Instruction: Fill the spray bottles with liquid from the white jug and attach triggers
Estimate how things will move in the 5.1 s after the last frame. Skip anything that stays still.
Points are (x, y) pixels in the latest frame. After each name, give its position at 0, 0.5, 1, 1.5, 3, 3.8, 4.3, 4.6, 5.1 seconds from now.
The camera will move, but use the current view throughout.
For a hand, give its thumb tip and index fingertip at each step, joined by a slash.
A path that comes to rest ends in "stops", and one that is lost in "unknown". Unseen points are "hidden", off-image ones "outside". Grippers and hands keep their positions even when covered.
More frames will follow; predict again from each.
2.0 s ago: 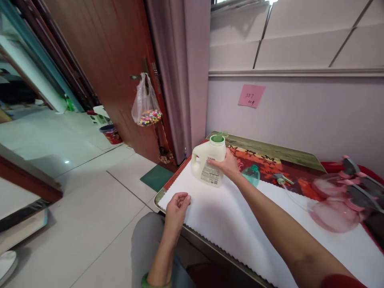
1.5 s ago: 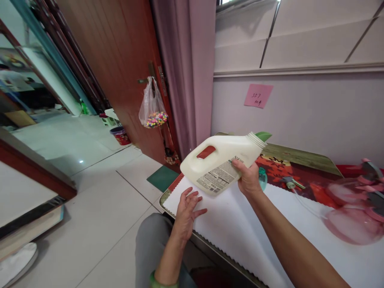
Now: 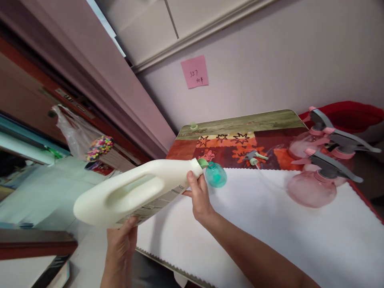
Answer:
white jug with green spout: (139, 193) (137, 190) (132, 192) (132, 191) (127, 191) (125, 189) (123, 191) (122, 192) (120, 193)
left hand: (138, 213)/(127, 199) (136, 211)/(124, 195) (132, 212)/(119, 200) (133, 209)/(119, 196) (131, 211)/(115, 196) (130, 210)/(113, 195) (129, 210)/(112, 195) (128, 212)/(110, 197) (126, 214)/(109, 197)

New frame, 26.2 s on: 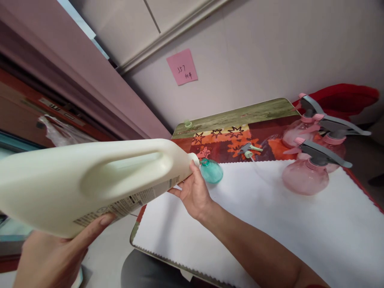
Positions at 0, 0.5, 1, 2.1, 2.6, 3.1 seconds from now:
white jug with green spout: (96, 184) (98, 183) (102, 197) (179, 205) (183, 203) (182, 203)
gray and green spray trigger with tube: (249, 150) (249, 150) (249, 150) (249, 150) (246, 154) (240, 115)
right hand: (192, 160)/(177, 159) (193, 160)/(178, 158) (186, 162)/(177, 160) (196, 176)/(197, 159) (239, 149)/(244, 144) (228, 123)/(228, 128)

